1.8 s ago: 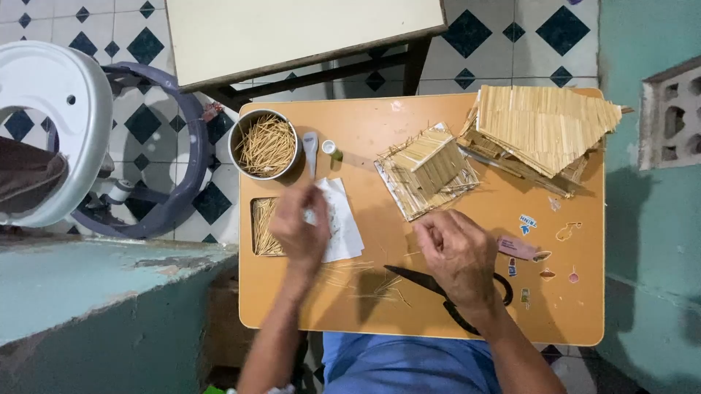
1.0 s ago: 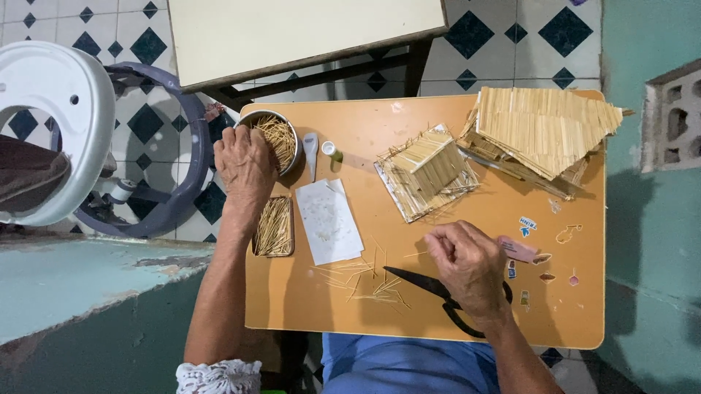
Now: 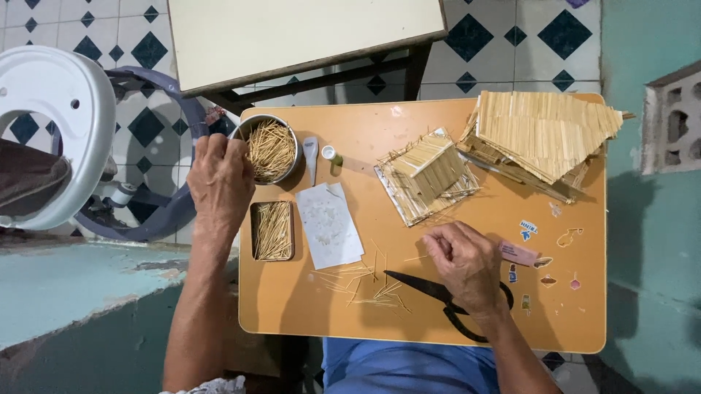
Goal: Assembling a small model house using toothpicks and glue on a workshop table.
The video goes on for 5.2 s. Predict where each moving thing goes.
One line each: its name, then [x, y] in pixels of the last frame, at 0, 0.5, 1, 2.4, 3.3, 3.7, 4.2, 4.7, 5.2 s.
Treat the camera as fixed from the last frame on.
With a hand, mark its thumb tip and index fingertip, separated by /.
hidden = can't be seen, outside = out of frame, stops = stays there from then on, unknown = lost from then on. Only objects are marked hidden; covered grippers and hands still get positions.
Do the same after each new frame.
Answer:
single toothpick: hidden [251, 134] [245, 137] [439, 258] hidden hidden hidden hidden hidden
left hand: [239, 161]/[241, 158] [255, 150]/[254, 151] [232, 146]/[237, 145] [431, 262]/[435, 262] [408, 210]/[406, 207] [418, 202]/[407, 192] [417, 200]/[406, 198] [408, 195]/[404, 193] [402, 185]/[395, 196]
right hand: [425, 232]/[432, 243] [444, 233]/[450, 245] [435, 238]/[440, 249] [450, 259]/[442, 259] [492, 221]/[488, 228] [474, 171]/[466, 173] [462, 161]/[458, 174] [446, 173]/[449, 179] [436, 181]/[440, 183]

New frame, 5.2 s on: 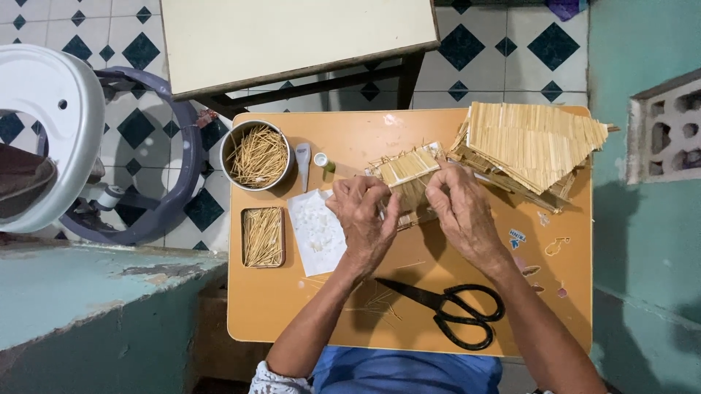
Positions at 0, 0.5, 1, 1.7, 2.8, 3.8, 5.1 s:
single toothpick: hidden hidden hidden [406, 226] [419, 225] [427, 224] hidden
left hand: [394, 193]/[387, 204] [399, 194]/[388, 208] [392, 193]/[386, 197] [387, 235]/[389, 229] [410, 229]/[411, 231] [412, 228]/[417, 233] [429, 242]/[431, 245]
right hand: [427, 190]/[431, 192] [435, 185]/[440, 192] [441, 185]/[443, 194] [444, 221]/[428, 218] [428, 223]/[425, 229] [437, 222]/[435, 226] [443, 241]/[437, 240]

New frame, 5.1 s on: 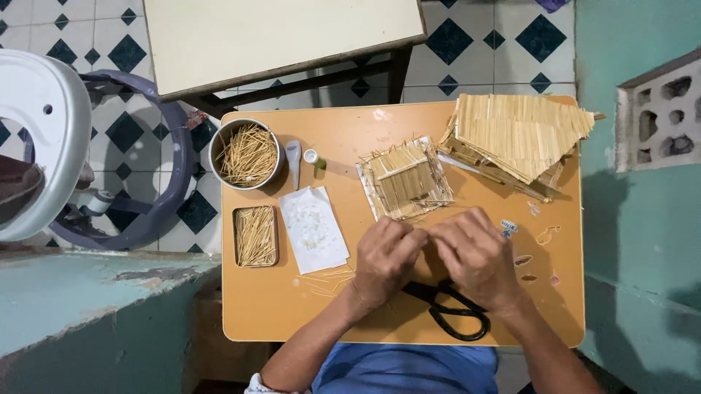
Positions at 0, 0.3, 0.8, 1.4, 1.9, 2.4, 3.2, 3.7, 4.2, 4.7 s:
small toothpick model house on white base: [404, 181] [404, 181] [403, 182] [402, 185] [403, 192] stops
left hand: [421, 235]/[423, 238] [419, 251]/[416, 254] [424, 257]/[419, 266] [421, 254]/[411, 256] [425, 263]/[416, 267] [435, 261]/[425, 266] [434, 254]/[425, 256] stops
right hand: [436, 233]/[430, 233] [460, 206]/[458, 205] [443, 201]/[442, 204] [444, 207]/[446, 213] [438, 216]/[437, 221] [439, 219]/[439, 223] [436, 222]/[437, 227] [432, 219]/[438, 225] [438, 222]/[437, 224] [439, 220]/[438, 225]

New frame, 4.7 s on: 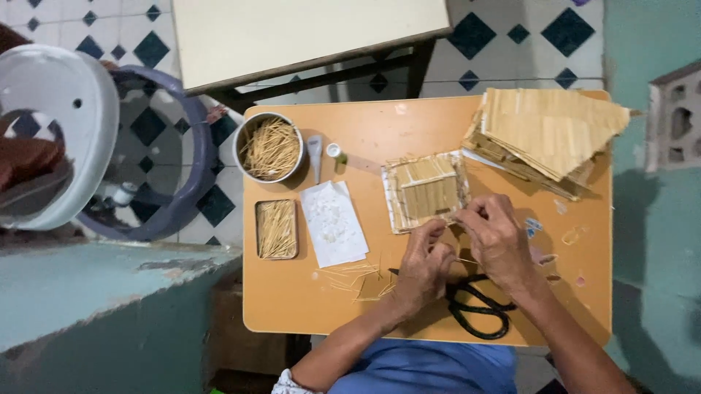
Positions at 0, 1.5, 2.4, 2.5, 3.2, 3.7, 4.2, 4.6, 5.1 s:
single toothpick: hidden [454, 227] [452, 231] [455, 230] [480, 224] hidden hidden hidden [447, 230]
left hand: [456, 252]/[448, 254] [451, 254]/[446, 253] [449, 249]/[443, 253] [449, 251]/[445, 254] [450, 254]/[449, 248] [450, 256]/[451, 241] stops
right hand: [461, 215]/[460, 221] [472, 221]/[464, 223] [469, 238]/[469, 231] [462, 248]/[461, 243] [497, 240]/[491, 231] [447, 198]/[444, 194] [458, 208]/[456, 207] [469, 229]/[470, 226] [464, 232]/[462, 238]

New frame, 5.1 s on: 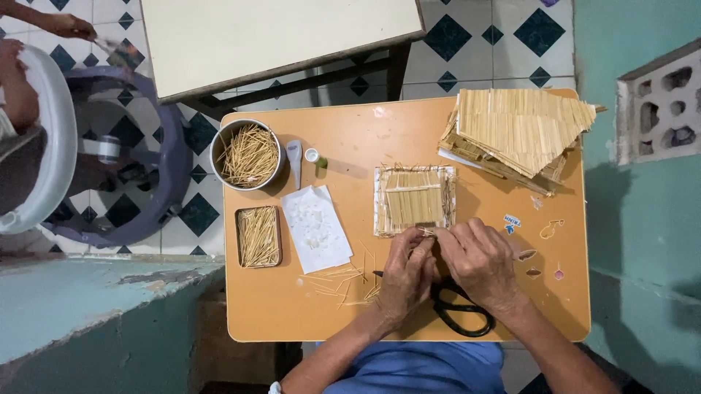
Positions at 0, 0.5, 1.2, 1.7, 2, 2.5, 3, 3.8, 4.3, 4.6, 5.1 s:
left hand: [431, 257]/[432, 238] [432, 259]/[434, 249] [415, 253]/[418, 243] [416, 248]/[416, 242] [420, 241]/[418, 249] [418, 242]/[416, 251] [411, 245]/[416, 252] [413, 248]/[419, 253] [420, 244]/[423, 252] stops
right hand: [444, 232]/[443, 238] [438, 241]/[449, 243] [442, 237]/[450, 244] [440, 240]/[452, 245] [441, 239]/[451, 246] [465, 244]/[459, 240] [469, 242]/[468, 240] stops

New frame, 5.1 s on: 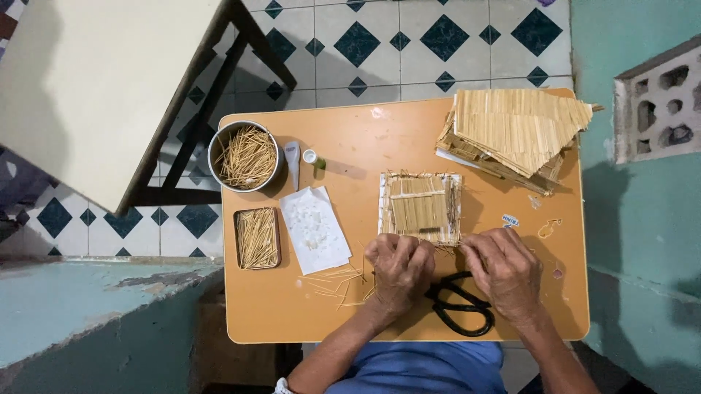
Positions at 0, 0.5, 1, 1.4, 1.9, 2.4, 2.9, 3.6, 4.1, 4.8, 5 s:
right hand: [466, 241]/[465, 242] [467, 243]/[468, 243] [466, 240]/[464, 240] [466, 244]/[468, 246] [464, 246]/[468, 250] [462, 248]/[468, 254] [463, 256]/[471, 260] [463, 249]/[465, 254] stops

